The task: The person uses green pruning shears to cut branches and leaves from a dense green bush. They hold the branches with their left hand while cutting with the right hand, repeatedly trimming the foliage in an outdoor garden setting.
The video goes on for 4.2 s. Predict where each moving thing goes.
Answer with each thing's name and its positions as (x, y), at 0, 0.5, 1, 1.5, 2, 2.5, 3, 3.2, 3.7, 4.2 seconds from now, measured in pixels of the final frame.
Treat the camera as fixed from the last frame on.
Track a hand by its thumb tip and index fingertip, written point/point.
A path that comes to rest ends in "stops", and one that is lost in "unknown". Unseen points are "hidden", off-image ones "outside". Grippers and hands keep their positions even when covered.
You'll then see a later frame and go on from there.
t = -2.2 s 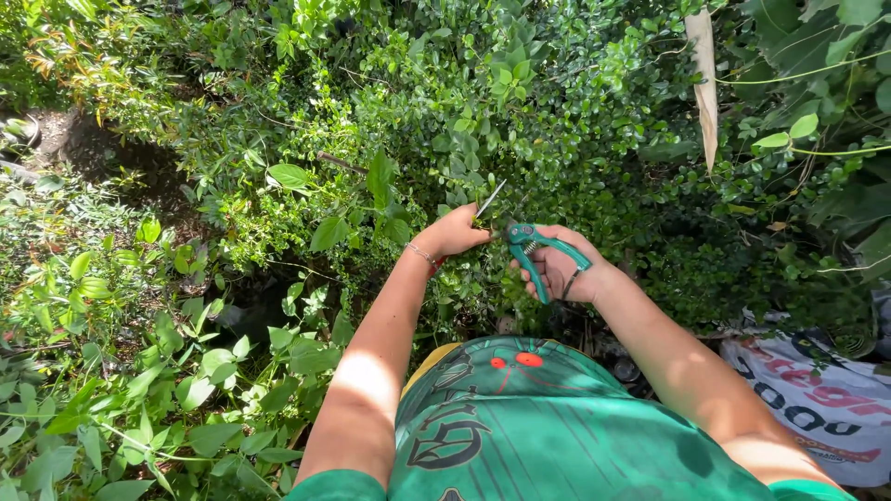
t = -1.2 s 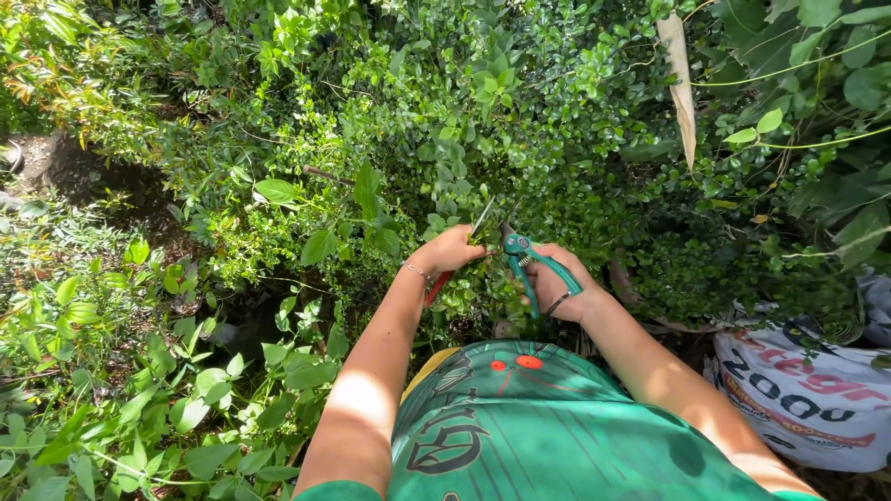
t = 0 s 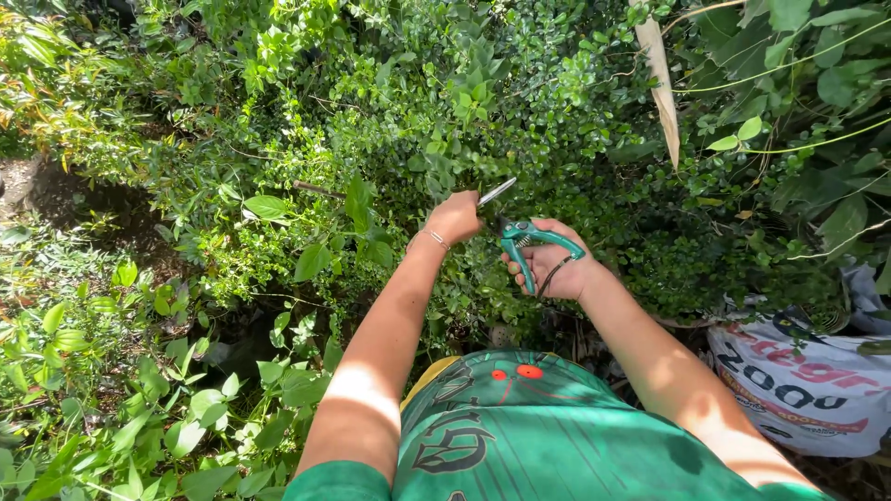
green pruning shears: (525, 241) (524, 237) (527, 244) (553, 226) (547, 204) (544, 203) (544, 206) (544, 211) (567, 244) (579, 240)
red-handled scissors: (479, 203) (478, 210) (479, 210) (478, 191) (503, 170) (501, 171) (489, 174) (479, 172) (429, 206) (470, 306)
bunch of leafy cuttings: hidden hidden hidden (462, 150) (493, 140) hidden hidden hidden (456, 218) (503, 306)
left hand: (476, 220)/(472, 209) (485, 226)/(476, 216) (483, 229)/(476, 217) (474, 196)/(482, 174) (508, 168)/(511, 166) (497, 190)/(493, 183) (491, 191)/(484, 182) (485, 190)/(473, 185) (455, 172)/(463, 174) (481, 270)/(485, 262)
right hand: (537, 218)/(505, 255) (533, 220)/(511, 245) (534, 229)/(520, 255) (568, 211)/(539, 231) (559, 185)/(530, 213) (554, 181)/(527, 213) (546, 186)/(534, 215) (550, 194)/(533, 221) (580, 228)/(556, 258) (585, 235)/(578, 263)

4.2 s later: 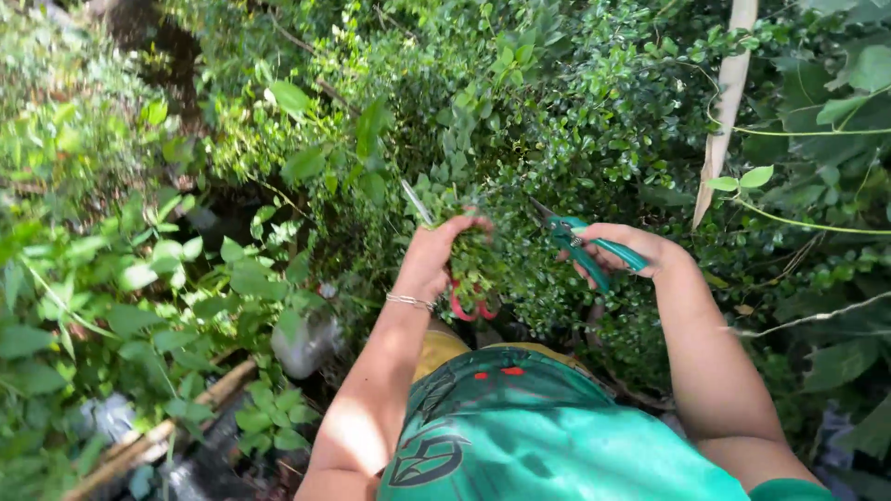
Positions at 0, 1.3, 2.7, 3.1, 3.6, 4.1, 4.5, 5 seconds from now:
green pruning shears: (575, 237) (565, 230) (566, 258) (554, 288) (514, 271) (520, 270) (529, 273) (538, 292)
red-handled scissors: (443, 244) (487, 256) (387, 293) (427, 287) (415, 283) (426, 283) (429, 284) (410, 295)
bunch of leafy cuttings: (473, 257) (503, 266) (413, 295) (453, 293) (447, 299) (455, 298) (459, 301) (443, 302)
left hand: (467, 214)/(475, 211) (510, 245)/(498, 246) (416, 271)/(410, 263) (454, 278)/(455, 267) (449, 271)/(443, 263) (463, 275)/(459, 265) (465, 279)/(462, 268) (441, 276)/(443, 266)
right hand: (583, 232)/(565, 259) (571, 222)/(554, 247) (581, 261)/(550, 272) (560, 302)/(541, 302) (509, 283)/(507, 279) (510, 278)/(508, 279) (524, 277)/(515, 282) (539, 304)/(526, 302)

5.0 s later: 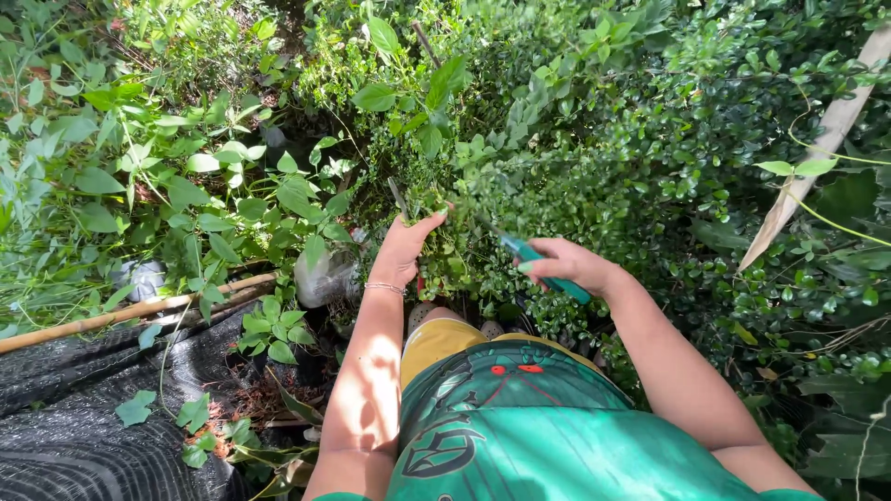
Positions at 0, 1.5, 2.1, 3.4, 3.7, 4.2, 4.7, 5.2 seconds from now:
green pruning shears: (532, 257) (798, 285) (720, 228) (738, 143) (676, 136) (658, 174) (637, 149) (628, 160)
red-handled scissors: (406, 223) (546, 131) (615, 118) (601, 40) (628, 79) (602, 73) (574, 85) (560, 76)
bunch of leafy cuttings: (437, 239) (572, 171) (627, 155) (611, 83) (615, 118) (589, 120) (561, 137) (557, 119)
left hand: (442, 213)/(448, 205) (605, 140)/(609, 127) (643, 124)/(645, 117) (657, 30)/(668, 41) (669, 74)/(670, 95) (624, 96)/(643, 102) (592, 109)/(602, 112) (594, 81)/(604, 95)
right hand: (528, 268)/(519, 265) (810, 328)/(753, 248) (721, 252)/(698, 206) (699, 149)/(748, 134) (638, 150)/(698, 120) (638, 185)/(640, 160) (635, 150)/(613, 144) (618, 166)/(611, 158)

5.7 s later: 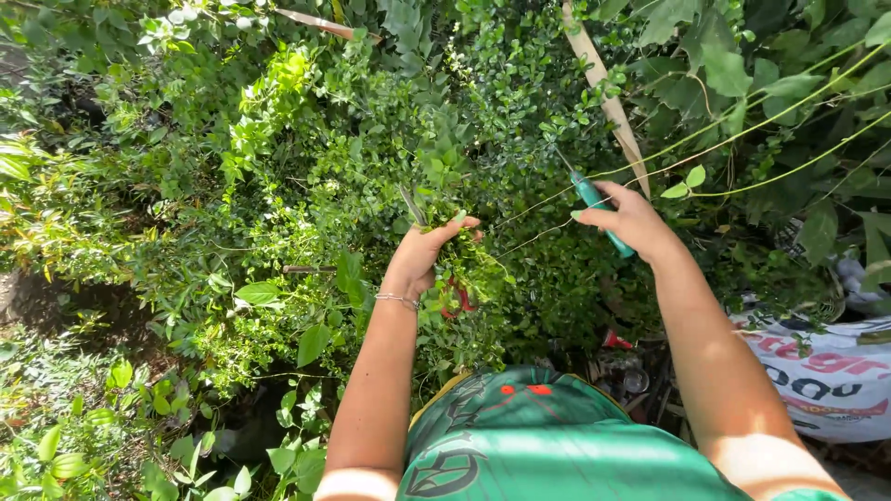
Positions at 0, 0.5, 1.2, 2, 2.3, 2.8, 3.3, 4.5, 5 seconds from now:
green pruning shears: (592, 199) (522, 210) (501, 275) (515, 273) (515, 270) (579, 242) (600, 276) (549, 272) (549, 318)
red-handled scissors: (433, 242) (426, 249) (433, 287) (453, 286) (453, 282) (375, 276) (368, 283) (434, 270) (452, 302)
bunch of leafy cuttings: (464, 267) (453, 279) (474, 312) (483, 315) (484, 315) (417, 282) (396, 286) (448, 277) (463, 347)
left hand: (460, 220)/(468, 219) (455, 224)/(462, 225) (471, 271)/(473, 274) (487, 272)/(491, 273) (487, 269)/(493, 269) (402, 242)/(408, 241) (409, 261)/(403, 256) (470, 275)/(461, 265) (482, 317)/(467, 317)
right hand: (581, 216)/(585, 190) (533, 243)/(531, 190) (520, 306)/(509, 253) (525, 299)/(522, 248) (527, 299)/(529, 249) (568, 272)/(588, 225) (599, 292)/(580, 273) (554, 311)/(564, 244) (551, 320)/(543, 327)

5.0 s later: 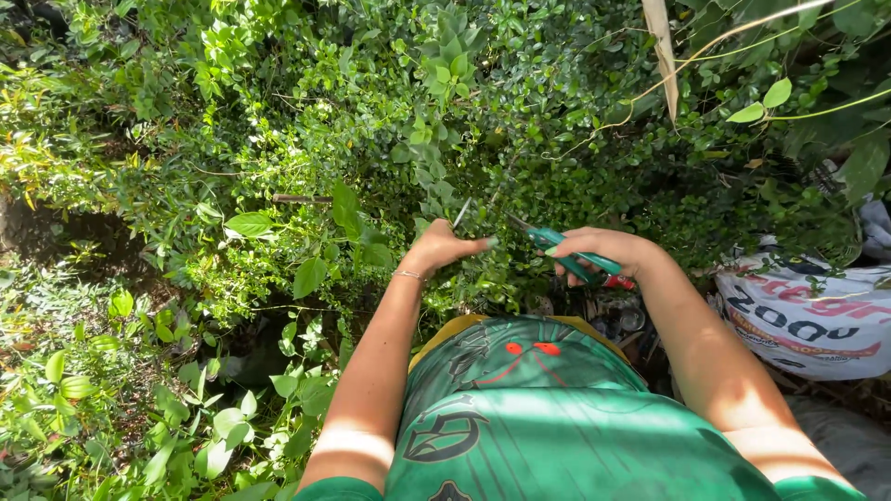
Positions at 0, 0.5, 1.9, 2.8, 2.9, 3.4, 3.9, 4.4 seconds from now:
green pruning shears: (555, 246) (541, 269) (518, 257) (515, 255) (516, 254) (509, 247) (512, 240) (528, 252)
red-handled scissors: (452, 230) (433, 241) (441, 303) (458, 276) (459, 272) (463, 262) (453, 283) (466, 306)
bunch of leafy cuttings: (464, 276) (450, 285) (460, 298) (483, 291) (484, 287) (485, 280) (480, 288) (491, 298)
left hand: (484, 246)/(468, 245) (467, 252)/(449, 248) (462, 276)/(461, 272) (483, 261)/(470, 256) (485, 258)/(475, 253) (488, 253)/(477, 248) (478, 266)/(474, 269) (491, 278)/(484, 274)
right hand: (558, 248)/(548, 257) (543, 293)/(527, 265) (523, 254)/(509, 273) (516, 258)/(505, 270) (520, 258)/(507, 271) (515, 264)/(507, 260) (503, 259)/(514, 258) (522, 273)/(526, 269)

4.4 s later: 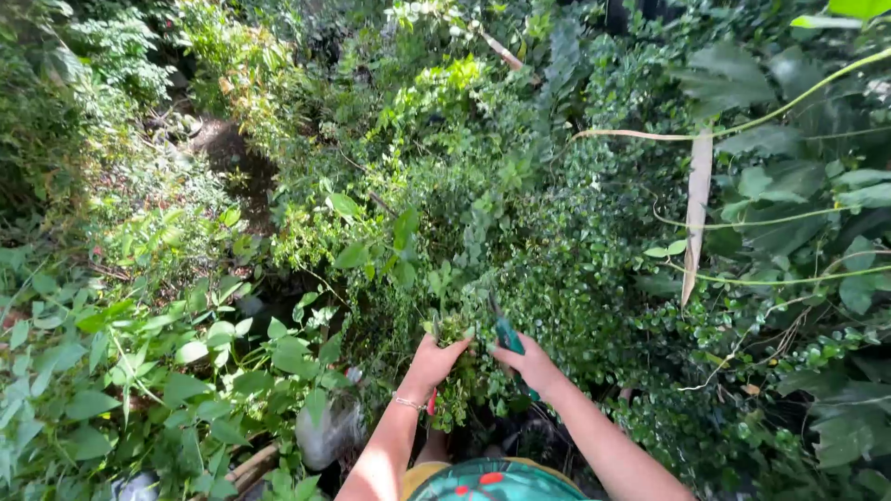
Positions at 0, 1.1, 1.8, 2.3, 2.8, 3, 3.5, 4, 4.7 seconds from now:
green pruning shears: (508, 341) (575, 364) (542, 334) (538, 313) (540, 319) (538, 316) (534, 321) (532, 326) (525, 340)
red-handled scissors: (436, 348) (416, 259) (491, 281) (468, 283) (469, 291) (465, 295) (464, 315) (465, 325) (450, 319)
bunch of leafy cuttings: (458, 356) (428, 255) (459, 293) (478, 316) (478, 322) (476, 326) (478, 341) (469, 357) (458, 357)
left hand: (467, 340)/(465, 337) (438, 264)/(422, 229) (497, 307)/(485, 287) (496, 287)/(499, 288) (495, 295)/(501, 297) (494, 299)/(500, 301) (488, 307)/(499, 313) (487, 320)/(491, 326) (469, 325)/(475, 327)
right hand: (493, 353)/(499, 355) (562, 379)/(556, 361) (537, 344)/(526, 339) (534, 321)/(522, 326) (532, 326)/(529, 333) (529, 325)/(530, 334) (525, 329)/(532, 335) (524, 337)/(533, 344) (514, 349)/(521, 356)

